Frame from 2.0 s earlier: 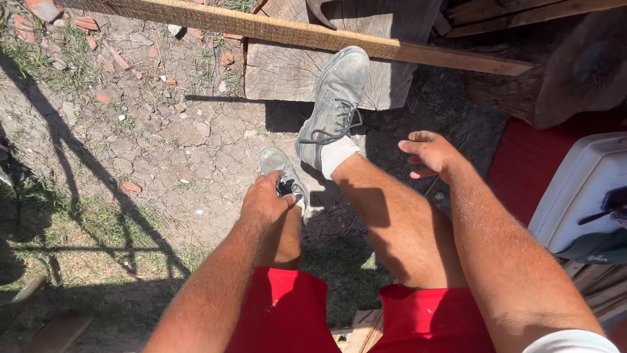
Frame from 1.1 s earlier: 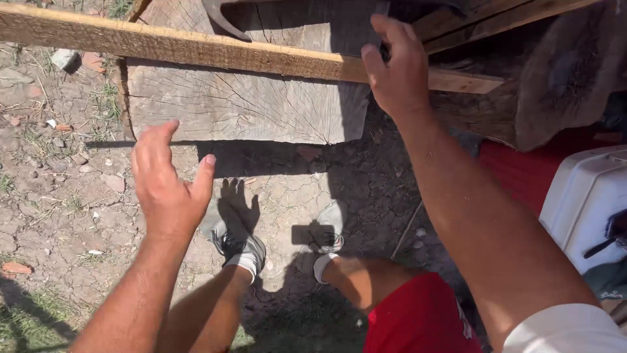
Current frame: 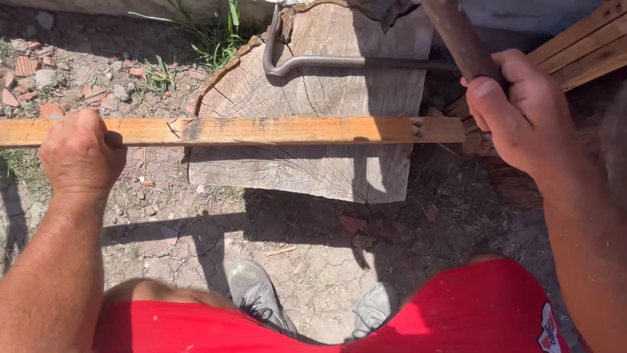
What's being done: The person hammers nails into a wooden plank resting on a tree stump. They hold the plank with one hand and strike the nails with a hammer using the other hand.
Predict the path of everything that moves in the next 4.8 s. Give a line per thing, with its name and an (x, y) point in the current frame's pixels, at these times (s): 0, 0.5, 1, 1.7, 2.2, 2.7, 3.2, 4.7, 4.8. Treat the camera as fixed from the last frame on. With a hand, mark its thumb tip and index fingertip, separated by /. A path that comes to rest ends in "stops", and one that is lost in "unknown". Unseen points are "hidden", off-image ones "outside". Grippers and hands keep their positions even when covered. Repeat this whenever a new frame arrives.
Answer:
long wooden plank with nails: (176, 131) (167, 137) (187, 130) (209, 132) (203, 131) (202, 132) (206, 131) (199, 134) (202, 134)
claw hammer: (470, 54) (447, 173) (395, 175) (413, 174) (398, 165) (462, 183) (455, 185) (454, 179) (508, 182)
left hand: (105, 134)/(97, 134) (106, 136)/(98, 139) (141, 147)/(142, 113) (359, 117)/(369, 88) (363, 126)/(365, 79) (368, 140)/(378, 106) (364, 148)/(378, 106) stops
right hand: (478, 89)/(467, 76) (445, 203)/(426, 216) (402, 207)/(399, 217) (406, 199)/(399, 202) (385, 180)/(389, 173) (466, 192)/(450, 192) (457, 197)/(449, 203) (459, 193)/(445, 193) (496, 202)/(479, 197)

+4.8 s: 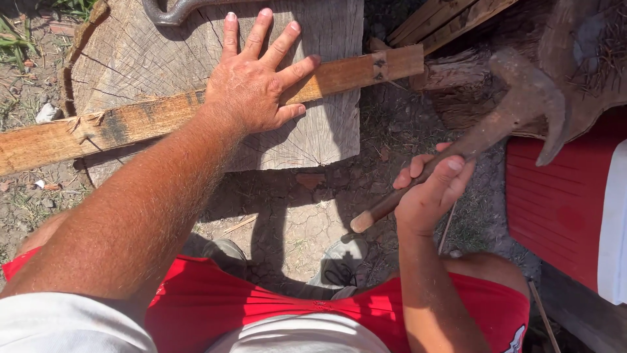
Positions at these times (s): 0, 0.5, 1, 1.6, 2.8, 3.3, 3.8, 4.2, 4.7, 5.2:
long wooden plank with nails: (96, 132) (95, 134) (96, 137) (99, 139) (100, 139) (98, 135) (96, 141) (101, 133) (131, 125) (132, 125)
claw hammer: (465, 147) (403, 152) (399, 146) (401, 141) (458, 132) (416, 138) (407, 132) (483, 152) (504, 155) (445, 150)
left hand: (305, 116)/(316, 62) (305, 115)/(316, 61) (304, 113)/(316, 59) (305, 114)/(316, 60) (304, 114)/(315, 59) (304, 113)/(315, 59) (304, 114)/(315, 61) (302, 112)/(309, 63) (325, 110)/(334, 63) (339, 114)/(361, 67)
right hand: (451, 161)/(432, 153) (395, 158)/(385, 158) (395, 154)/(384, 155) (391, 149)/(382, 152) (452, 144)/(424, 137) (419, 144)/(398, 144) (408, 139)/(394, 140) (482, 159)/(465, 158) (506, 166)/(483, 161) (451, 152)/(434, 157)

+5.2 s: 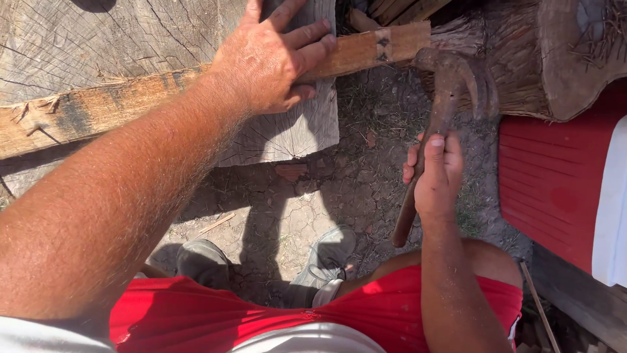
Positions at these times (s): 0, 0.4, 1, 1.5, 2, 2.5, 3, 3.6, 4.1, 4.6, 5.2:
long wooden plank with nails: (49, 122) (50, 123) (49, 122) (45, 123) (58, 130) (64, 135) (64, 130) (66, 131) (66, 128) (37, 107) (74, 118)
claw hammer: (434, 135) (425, 132) (429, 120) (460, 130) (413, 123) (397, 128) (459, 128) (432, 117) (430, 123) (503, 148) (498, 134)
left hand: (312, 99)/(334, 41) (311, 96)/(334, 38) (308, 98)/(335, 42) (307, 95)/(334, 41) (311, 95)/(337, 40) (312, 94)/(337, 41) (315, 102)/(339, 48) (319, 96)/(341, 44) (322, 86)/(338, 43) (329, 58)/(310, 56) (322, 104)/(336, 69)
right hand: (441, 138)/(422, 144) (429, 148)/(408, 143) (443, 137)/(408, 132) (458, 144)/(418, 133) (437, 136)/(398, 131) (424, 135)/(390, 133) (455, 151)/(413, 140) (439, 137)/(398, 132) (450, 131)/(409, 136) (529, 161)/(466, 161) (525, 142)/(462, 149)

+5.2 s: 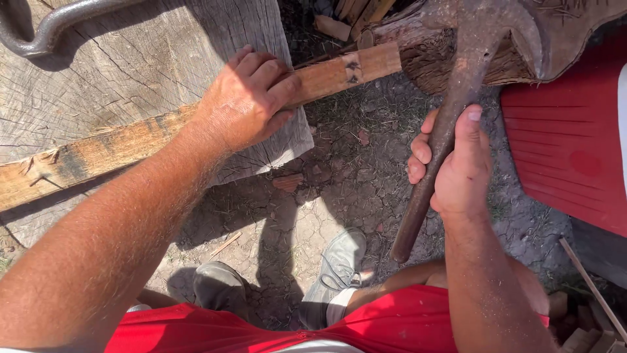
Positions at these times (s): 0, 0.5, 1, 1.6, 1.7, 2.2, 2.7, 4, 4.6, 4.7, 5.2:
long wooden plank with nails: (51, 170) (67, 175) (69, 175) (64, 169) (57, 171) (56, 170) (52, 172) outside outside outside outside
claw hammer: (455, 108) (424, 122) (407, 132) (398, 121) (391, 121) (386, 117) (435, 129) (453, 106) (398, 120) (406, 121) (375, 130)
left hand: (288, 114)/(291, 78) (297, 97)/(301, 57) (303, 98)/(312, 56) (301, 102)/(314, 59) (292, 108)/(312, 59) (294, 112)/(314, 61) (296, 111)/(316, 62) (242, 93)/(230, 88) (214, 143)/(197, 143) (212, 145)/(197, 143) (225, 168)/(211, 148)
right hand: (478, 111)/(426, 130) (440, 118)/(403, 136) (401, 143)/(369, 142) (408, 128)/(371, 132) (405, 128)/(372, 134) (396, 131)/(368, 134) (427, 147)/(389, 140) (443, 110)/(429, 123) (394, 134)/(386, 143) (402, 132)/(395, 138) (376, 131)/(380, 118)

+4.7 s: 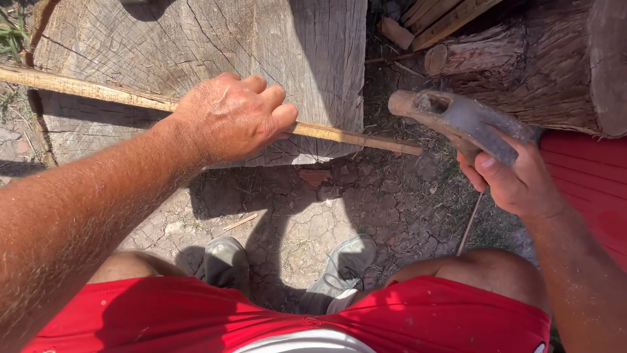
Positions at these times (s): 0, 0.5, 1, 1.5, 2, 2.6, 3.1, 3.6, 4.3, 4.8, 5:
long wooden plank with nails: (15, 76) (39, 96) (42, 106) (30, 95) outside (8, 93) (4, 94) outside outside (70, 107) (80, 101)
claw hammer: (472, 142) (419, 142) (424, 199) stops
left hand: (282, 121)/(269, 116) (292, 147)/(286, 125) (293, 169)/(301, 129) (302, 165)/(328, 134) (299, 163)/(326, 129) (301, 157)/(327, 128) (300, 147)/(327, 129) (301, 138)/(327, 127) (301, 151)/(325, 126) (344, 130)/(369, 91) (339, 128)/(376, 92)
right hand: (477, 153)/(460, 157) (424, 143)/(429, 131) (357, 164)/(357, 145) (363, 171)/(371, 163) (360, 147)/(369, 173) (361, 148)/(365, 179) (358, 147)/(373, 173) (359, 151)/(376, 168) (354, 145)/(363, 169) (435, 90)/(430, 114) (474, 135)/(464, 148)

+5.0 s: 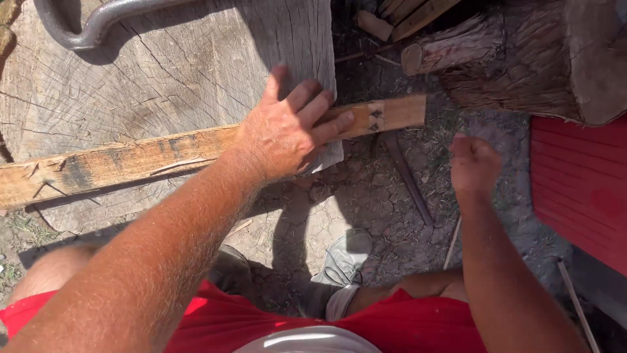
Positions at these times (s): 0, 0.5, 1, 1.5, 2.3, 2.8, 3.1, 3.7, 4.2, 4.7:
long wooden plank with nails: (54, 176) (68, 187) (69, 191) (98, 190) (118, 187) (91, 176) (69, 193) (108, 183) (52, 180) (52, 173)
claw hammer: (402, 167) (398, 174) (396, 193) (418, 214) (401, 203) (439, 223) (419, 217) (434, 240) (433, 212) (419, 319)
left hand: (318, 156)/(350, 120) (328, 156)/(351, 123) (323, 158)/(352, 123) (325, 175)/(354, 126) (314, 197)/(354, 125) (311, 195)/(354, 124) (323, 180)/(348, 122) (320, 125)/(318, 110) (320, 113)/(311, 105) (309, 124)/(311, 108)
right hand: (458, 139)/(450, 152) (390, 184)/(403, 169) (393, 178)/(390, 177) (416, 209)/(387, 194) (395, 204)/(372, 192) (408, 232)/(389, 205) (394, 228)/(377, 204) (424, 227)/(404, 218) (432, 183)/(403, 175) (438, 198)/(430, 191)

